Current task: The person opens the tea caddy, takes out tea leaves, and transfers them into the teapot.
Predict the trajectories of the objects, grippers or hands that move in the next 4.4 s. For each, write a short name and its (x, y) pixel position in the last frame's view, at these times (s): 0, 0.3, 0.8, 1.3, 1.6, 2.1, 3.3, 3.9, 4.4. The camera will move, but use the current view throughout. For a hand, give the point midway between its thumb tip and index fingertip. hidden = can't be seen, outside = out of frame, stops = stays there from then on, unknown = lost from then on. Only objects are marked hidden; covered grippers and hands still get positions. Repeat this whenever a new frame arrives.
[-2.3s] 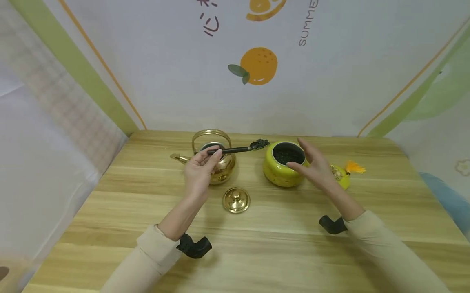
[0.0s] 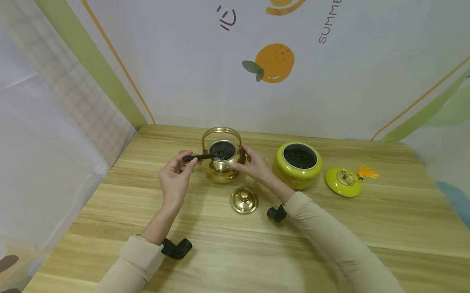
dark tea scoop: (206, 156) (207, 156) (208, 153) (197, 158) (176, 169) (163, 183) (173, 192) stops
left hand: (189, 156) (193, 158) (194, 160) (176, 162) (154, 173) (146, 186) (160, 207) (171, 190) (224, 190)

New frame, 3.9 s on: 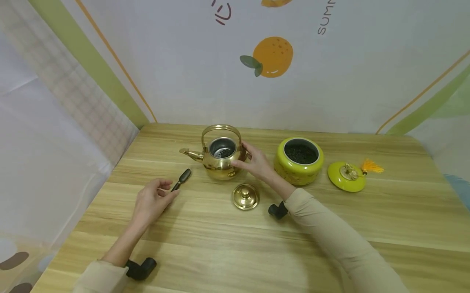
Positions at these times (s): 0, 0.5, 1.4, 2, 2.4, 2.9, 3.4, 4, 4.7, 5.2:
gold teapot lid: (245, 196) (245, 196) (246, 196) (246, 197) (229, 188) (221, 151) stops
left hand: (171, 188) (224, 187) (242, 193) (241, 194) (224, 184) (211, 147) (215, 140) stops

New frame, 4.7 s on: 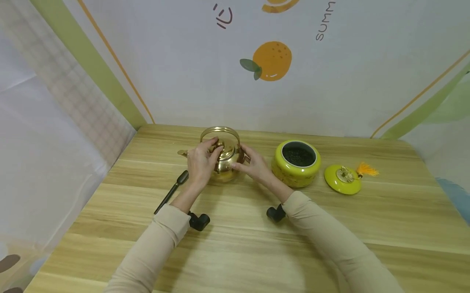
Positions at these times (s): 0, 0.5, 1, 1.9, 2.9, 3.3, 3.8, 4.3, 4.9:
left hand: (216, 142) (217, 142) (214, 146) (269, 158) (281, 157) stops
right hand: (231, 153) (230, 153) (238, 156) (324, 161) (347, 171) (345, 173) (343, 174) (344, 175) (347, 169)

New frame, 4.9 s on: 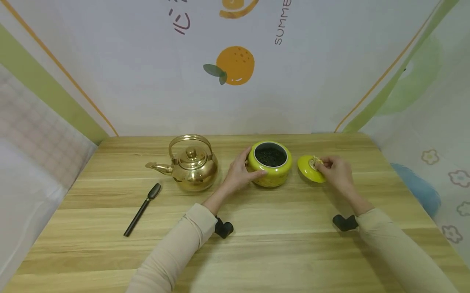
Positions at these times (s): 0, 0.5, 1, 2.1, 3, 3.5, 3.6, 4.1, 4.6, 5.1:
yellow caddy lid with orange tassel: (313, 168) (299, 149) (273, 150) (269, 153) stops
right hand: (316, 164) (303, 144) (277, 143) (270, 146) stops

